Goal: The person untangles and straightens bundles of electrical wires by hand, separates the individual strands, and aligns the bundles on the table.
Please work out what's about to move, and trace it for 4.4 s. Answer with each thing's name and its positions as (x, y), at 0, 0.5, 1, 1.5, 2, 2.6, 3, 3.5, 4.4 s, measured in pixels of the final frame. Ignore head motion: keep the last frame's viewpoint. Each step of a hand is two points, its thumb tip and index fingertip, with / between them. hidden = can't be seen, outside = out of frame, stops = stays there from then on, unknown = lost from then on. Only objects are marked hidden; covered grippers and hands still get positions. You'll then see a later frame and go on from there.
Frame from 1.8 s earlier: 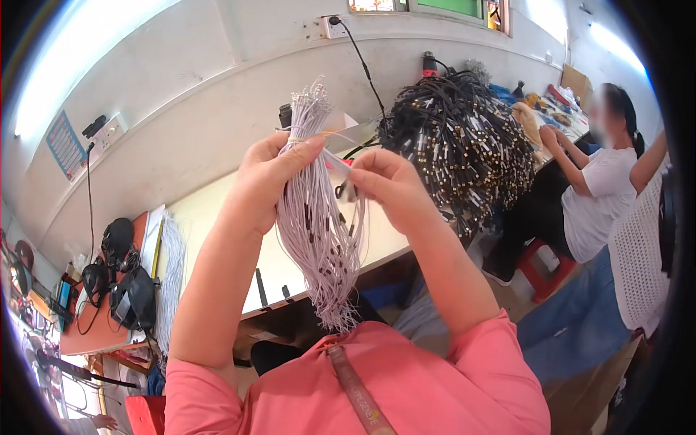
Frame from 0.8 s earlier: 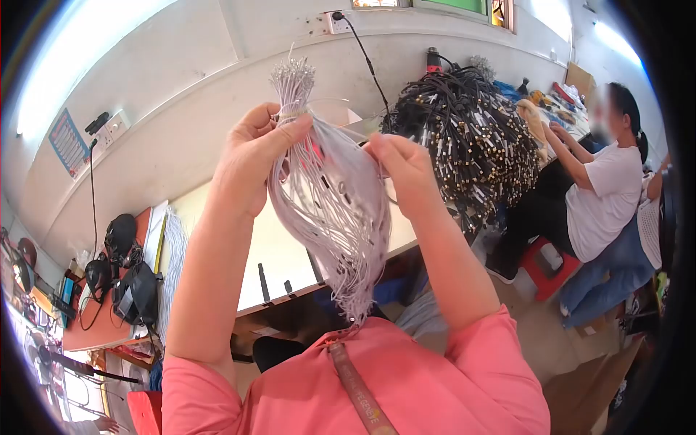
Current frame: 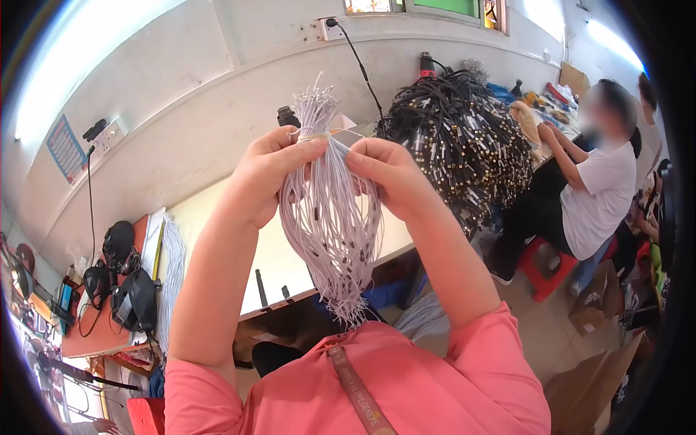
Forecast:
bundle of light gray wires: (329, 207) (325, 210) (308, 199) (317, 162) (336, 170) (406, 183) (395, 196) (384, 200) (347, 208)
left hand: (320, 137)/(320, 141) (321, 139)/(321, 144) (283, 125)/(283, 120) (265, 47)/(269, 27) (289, 55)/(216, 5) (428, 67)/outside (433, 101)/outside (360, 59)/(314, 5) (293, 72)/(280, 21)
right hand: (351, 155)/(347, 164) (339, 169)/(330, 150) (341, 256)/(329, 235) (365, 254)/(365, 239) (422, 237)/(423, 232) (451, 262)/(450, 247) (399, 284)/(398, 274) (480, 262)/(475, 260) (453, 228)/(448, 229)

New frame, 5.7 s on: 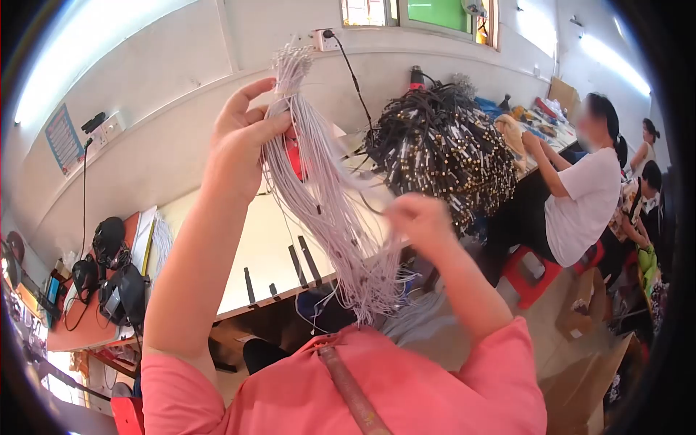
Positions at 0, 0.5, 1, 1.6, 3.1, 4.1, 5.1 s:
bundle of light gray wires: (321, 190) (325, 189) (333, 202) (335, 204) (333, 196) (324, 195) (358, 190)
left hand: (284, 116)/(276, 82) (293, 113)/(291, 85) (311, 131)/(307, 93) (307, 144)/(316, 116) (306, 121)/(311, 98) (256, 122)/(258, 68) (340, 158)/(332, 98)
right hand: (392, 215)/(393, 214) (406, 249)/(404, 240) (360, 195)/(356, 188) (362, 181)/(364, 183) (331, 238)/(334, 232) (404, 218)/(400, 227) (363, 249)/(365, 230)

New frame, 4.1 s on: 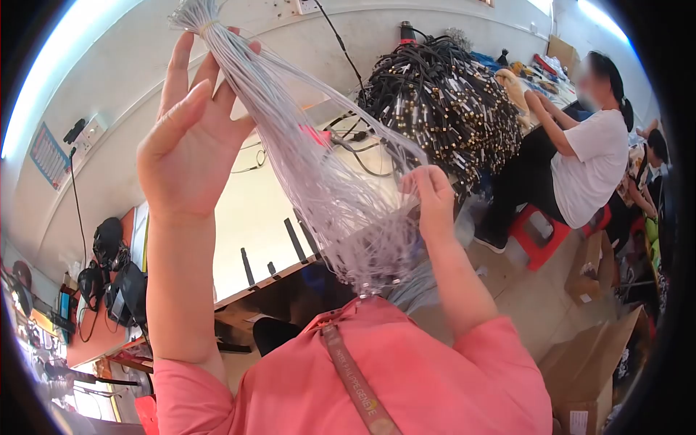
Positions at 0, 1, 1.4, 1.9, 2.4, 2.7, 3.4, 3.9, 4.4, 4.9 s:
bundle of light gray wires: (304, 163) (343, 154) (331, 166) (354, 169) (335, 181) (342, 200) (325, 193) (278, 193) (345, 174) (313, 182)
left hand: (196, 91)/(205, 32) (303, 115)/(298, 49) (276, 135)/(261, 68) (338, 163)/(304, 80) (288, 124)/(299, 114) (310, 134)/(318, 138) (309, 90)/(301, 104) (218, 30)/(224, 49) (303, 22)/(312, 35) (246, 43)/(263, 35)
right hand: (404, 180)/(399, 191) (359, 219)/(359, 197) (373, 214)/(375, 206) (353, 164)/(352, 131) (353, 142)/(326, 140) (348, 170)/(334, 161) (377, 211)/(378, 195) (383, 233)/(383, 229) (454, 249)/(458, 244) (443, 282)/(444, 278)

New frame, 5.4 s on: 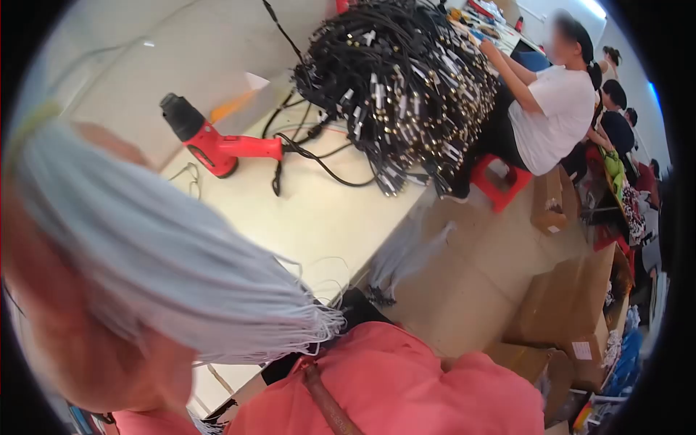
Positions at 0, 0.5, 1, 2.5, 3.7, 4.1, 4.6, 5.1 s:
bundle of light gray wires: (163, 245) (458, 409) (472, 312) (436, 330) (400, 321) (383, 317) (412, 315) (362, 326)
right hand: (430, 352)/(429, 353) (422, 313)/(420, 311) (488, 289)/(486, 282) (440, 330)/(443, 313) (405, 338)/(408, 311) (436, 294)/(435, 282) (489, 291)/(489, 284) (449, 306)/(447, 300)

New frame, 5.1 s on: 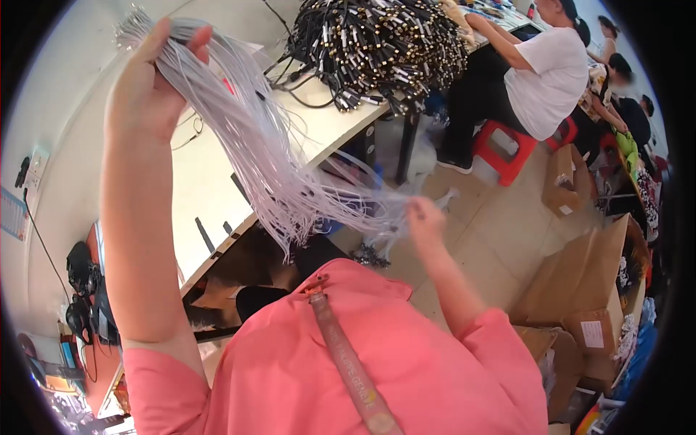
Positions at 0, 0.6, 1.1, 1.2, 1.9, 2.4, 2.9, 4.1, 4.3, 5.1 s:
bundle of light gray wires: (250, 136) (252, 125) (261, 136) (264, 134) (248, 146) (236, 141) (245, 125) (230, 135) (210, 139) (179, 161)
left hand: (166, 21)/(175, 31) outside outside outside unknown
right hand: (403, 214)/(399, 207) (293, 188)/(292, 181) (378, 184)/(377, 181) (372, 199)/(371, 195) (360, 215)/(355, 202) (366, 164)/(355, 166) (379, 222)/(370, 212) (420, 132)/(416, 130) (388, 162)/(382, 158) (383, 162)/(382, 160)

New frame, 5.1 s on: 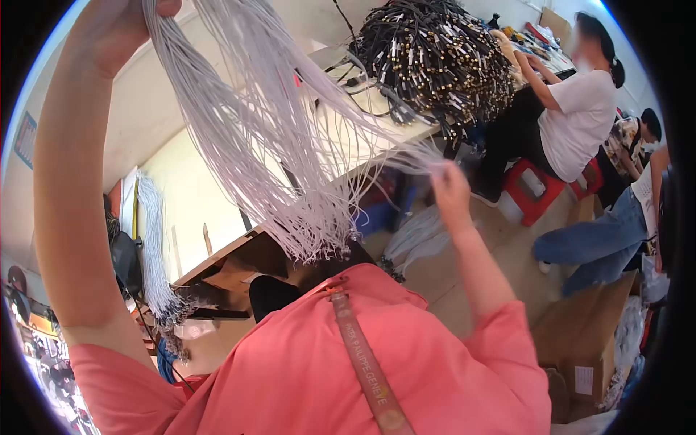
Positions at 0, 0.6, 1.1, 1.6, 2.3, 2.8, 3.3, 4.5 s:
bundle of light gray wires: (261, 130) (289, 115) (287, 129) (298, 117) (283, 130) (295, 111) (286, 124) (318, 121)
right hand: (433, 179)/(432, 177) (344, 204)/(342, 169) (423, 150)/(419, 145) (353, 196)/(351, 179) (436, 162)/(434, 165) (469, 157)/(470, 152) (412, 207)/(414, 197) (457, 197)/(455, 194)

